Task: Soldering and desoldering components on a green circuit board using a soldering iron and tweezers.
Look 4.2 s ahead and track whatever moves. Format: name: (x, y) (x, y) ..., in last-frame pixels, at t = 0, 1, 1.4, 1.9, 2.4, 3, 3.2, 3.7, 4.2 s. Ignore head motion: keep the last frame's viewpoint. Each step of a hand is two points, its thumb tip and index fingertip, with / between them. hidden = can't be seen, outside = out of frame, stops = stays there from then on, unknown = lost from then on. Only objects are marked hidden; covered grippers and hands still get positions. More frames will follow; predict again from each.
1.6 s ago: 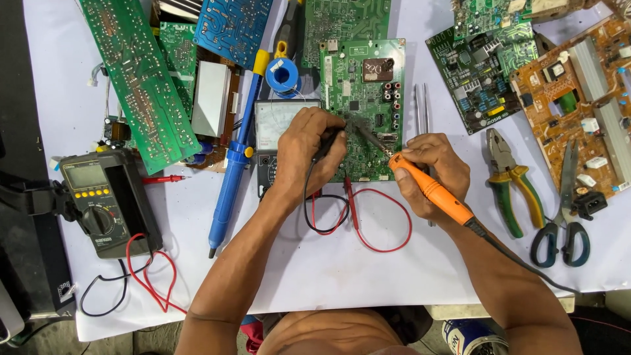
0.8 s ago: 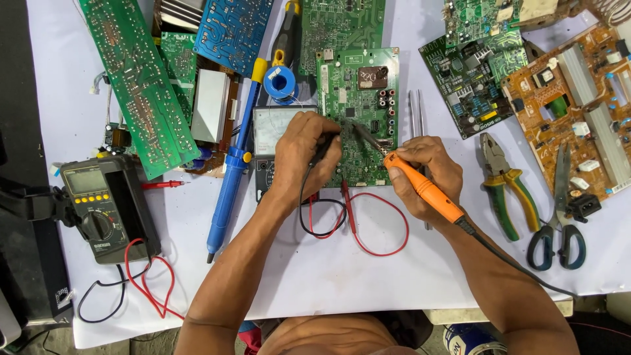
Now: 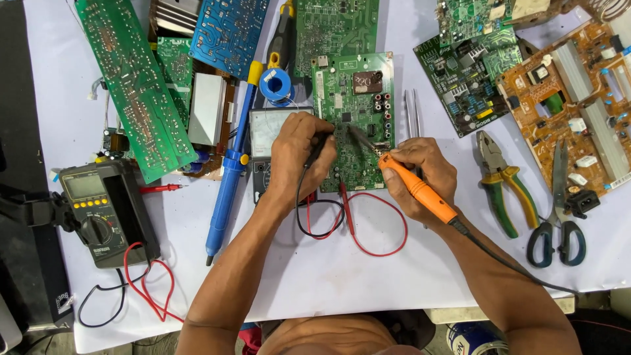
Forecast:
green circuit board with AV sockets: (353, 121) (355, 124) (353, 123) (353, 123) (353, 124) (354, 116) (359, 107) (360, 101) (357, 106)

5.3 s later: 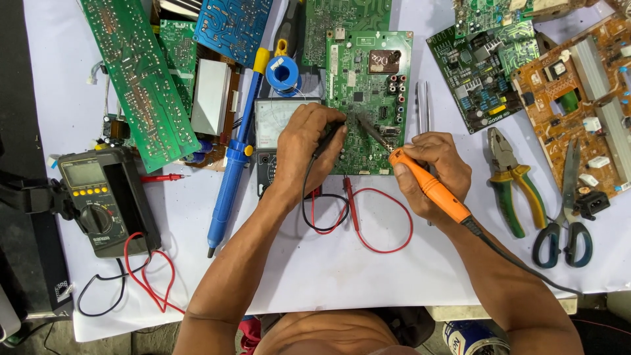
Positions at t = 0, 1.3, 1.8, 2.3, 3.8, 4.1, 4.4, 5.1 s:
left hand: (344, 126)/(344, 119) (346, 127)/(346, 122) (344, 125)/(345, 120) (344, 126)/(344, 119) (354, 133)/(355, 126) (355, 133)/(355, 125) (355, 132)/(355, 125) (352, 128)/(354, 120)

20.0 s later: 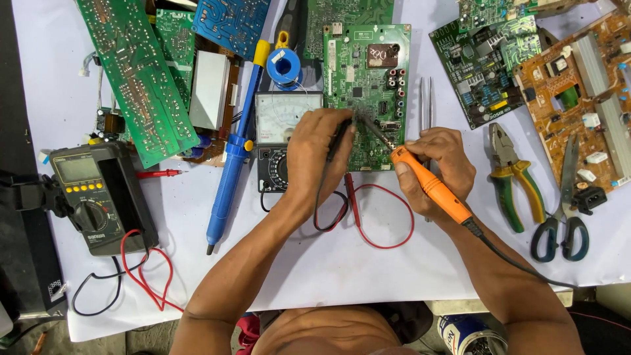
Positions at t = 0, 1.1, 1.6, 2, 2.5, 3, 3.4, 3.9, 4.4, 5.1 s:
orange soldering iron: (426, 177) (425, 179) (421, 177) (412, 184) (411, 186) (415, 183) (416, 183) (413, 184) (421, 183) (414, 181)
right hand: (399, 162)/(408, 148) (401, 161)/(409, 151) (396, 160)/(405, 149) (388, 166)/(397, 158) (386, 170)/(393, 160) (391, 165)/(399, 154) (392, 166)/(399, 156) (390, 167)/(398, 157) (397, 166)/(405, 155) (393, 162)/(401, 152)

